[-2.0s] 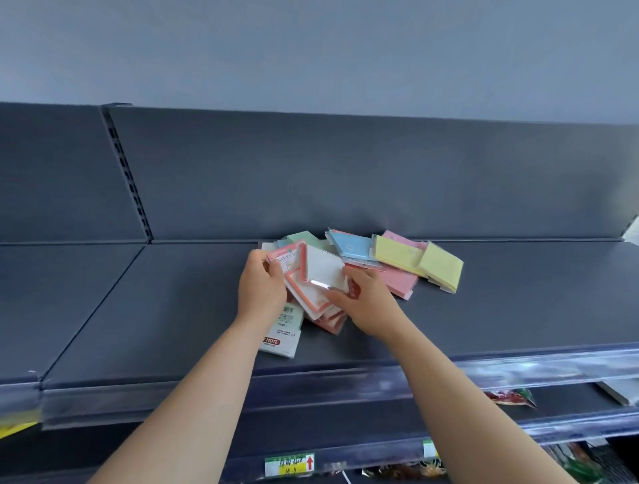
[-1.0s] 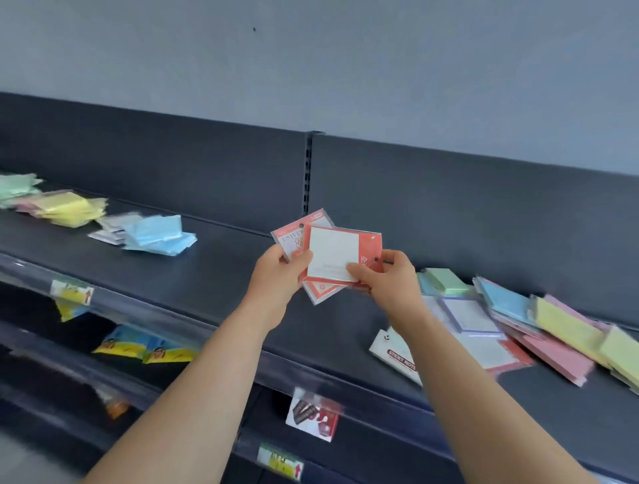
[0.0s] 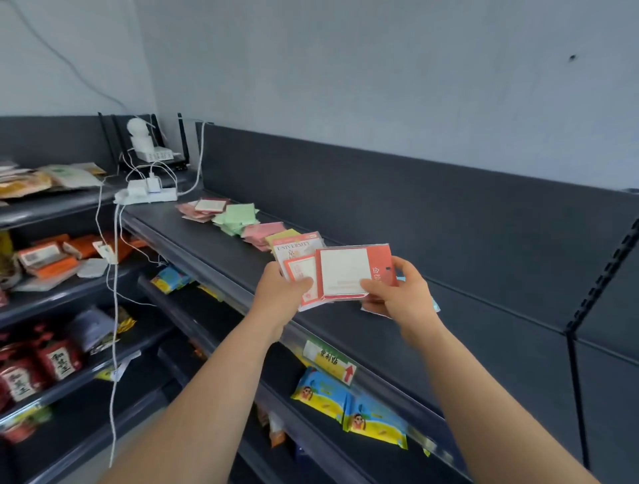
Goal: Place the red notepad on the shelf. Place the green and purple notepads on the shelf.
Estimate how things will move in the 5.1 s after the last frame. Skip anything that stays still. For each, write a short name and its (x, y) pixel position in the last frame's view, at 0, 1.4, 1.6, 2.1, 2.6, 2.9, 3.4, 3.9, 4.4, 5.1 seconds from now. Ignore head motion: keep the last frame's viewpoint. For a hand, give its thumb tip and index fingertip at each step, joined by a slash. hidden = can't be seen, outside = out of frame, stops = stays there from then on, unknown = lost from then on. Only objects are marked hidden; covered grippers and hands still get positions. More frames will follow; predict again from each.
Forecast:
red notepad with white center: (354, 271) (242, 209) (225, 200) (210, 203) stops
orange-bordered University notepad: (302, 270) (247, 219) (250, 204) (255, 199) (269, 203) (293, 210) (373, 235) (503, 340) (484, 347) (484, 347)
left hand: (310, 281)/(309, 266) (225, 206)/(228, 200) (210, 200)/(212, 196) (205, 202)/(190, 199) (239, 201)/(238, 197) (270, 213)/(272, 208) (347, 243)/(352, 233) (474, 337)/(479, 338) (462, 353)/(466, 350) outside
right hand: (362, 283)/(381, 260) (249, 210)/(253, 207) (252, 209)/(254, 203) (257, 202)/(261, 196) (272, 208)/(276, 200) (298, 218)/(303, 210) (382, 251)/(383, 237) (519, 360)/(538, 356) (507, 361)/(519, 378) outside

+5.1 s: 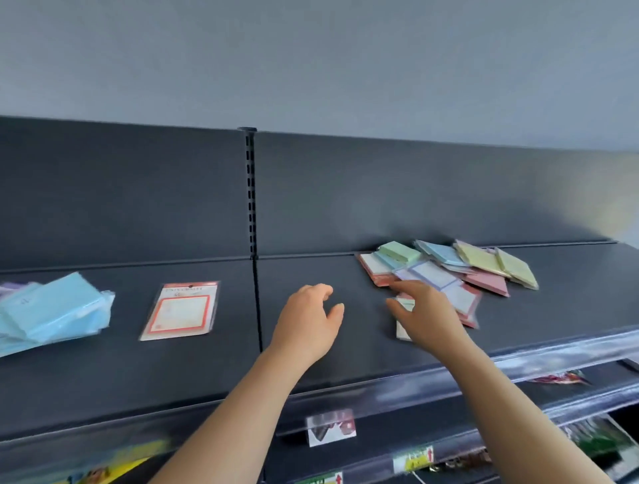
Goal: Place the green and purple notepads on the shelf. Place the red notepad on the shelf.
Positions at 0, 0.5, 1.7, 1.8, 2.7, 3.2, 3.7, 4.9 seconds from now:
green sticky note pack with printed back: (404, 319) (416, 316) (224, 291) (171, 295) outside outside outside outside
purple-bordered notepad: (428, 275) (428, 275) (273, 282) (231, 284) outside outside stops
left hand: (340, 300)/(331, 285) (401, 311)/(392, 309) (248, 298)/(239, 286) (199, 299)/(186, 293) outside outside outside outside
right hand: (389, 299)/(389, 283) (431, 308)/(422, 297) (317, 285)/(286, 273) (285, 282)/(253, 276) outside outside outside outside

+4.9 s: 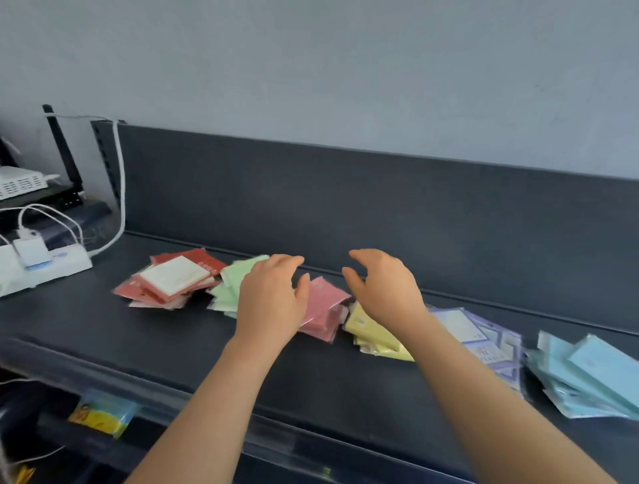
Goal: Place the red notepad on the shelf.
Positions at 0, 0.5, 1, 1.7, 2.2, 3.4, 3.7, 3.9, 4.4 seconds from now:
left hand: (303, 273)/(299, 256) (577, 334)/(560, 313) outside outside outside outside outside outside outside
right hand: (351, 264)/(359, 260) (634, 346)/(621, 320) outside outside outside outside outside outside outside

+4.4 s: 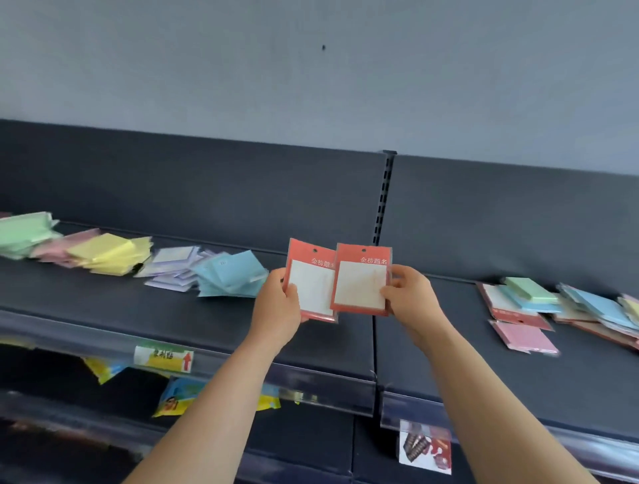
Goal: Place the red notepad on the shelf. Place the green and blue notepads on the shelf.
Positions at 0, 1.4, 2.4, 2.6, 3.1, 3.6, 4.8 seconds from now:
red notepad with white center: (361, 279) (95, 225) outside outside outside stops
red notepad with white center: (312, 281) (7, 229) outside outside outside hidden hidden
left hand: (288, 282)/(293, 268) outside outside outside outside (4, 209)/(13, 202) (343, 295)/(347, 291)
right hand: (387, 291)/(379, 271) (119, 220)/(119, 212) (2, 205)/(17, 207) outside outside (47, 206)/(69, 201) (390, 319)/(411, 300)

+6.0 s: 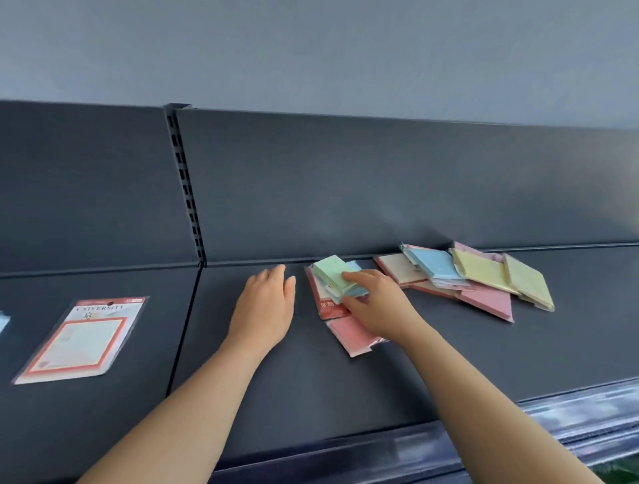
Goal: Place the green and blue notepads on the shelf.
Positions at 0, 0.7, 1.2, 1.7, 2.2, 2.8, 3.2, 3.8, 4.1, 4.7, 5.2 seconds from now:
small green sticky note pad: (334, 272) (298, 291) (271, 292) (18, 314) outside outside outside outside outside outside outside
blue sticky note pad: (346, 287) (324, 292) (302, 277) (138, 286) outside outside outside outside outside outside outside
left hand: (290, 276)/(281, 268) (294, 287)/(276, 275) (270, 291)/(257, 267) (65, 296)/(36, 273) outside outside outside outside outside outside outside
right hand: (344, 298)/(340, 275) (325, 303)/(330, 271) (312, 286)/(313, 256) (170, 283)/(161, 265) outside outside outside outside outside outside outside

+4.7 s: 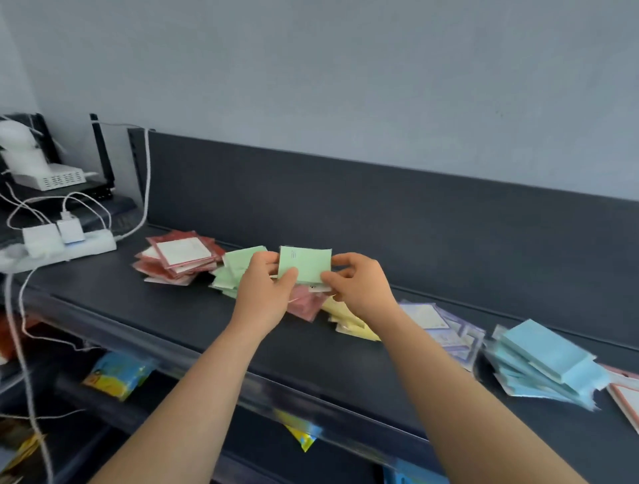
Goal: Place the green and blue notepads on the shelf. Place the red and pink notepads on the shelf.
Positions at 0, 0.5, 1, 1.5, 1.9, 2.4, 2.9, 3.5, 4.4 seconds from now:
small green sticky note pad: (305, 266) (236, 247) (246, 252) (246, 252) hidden hidden hidden hidden hidden
left hand: (290, 268)/(283, 256) (236, 257)/(236, 251) (257, 247)/(255, 231) (414, 296)/(413, 277) outside outside outside outside outside
right hand: (324, 275)/(328, 264) (270, 259)/(272, 264) (294, 254)/(303, 256) (455, 302)/(463, 287) outside outside outside outside outside

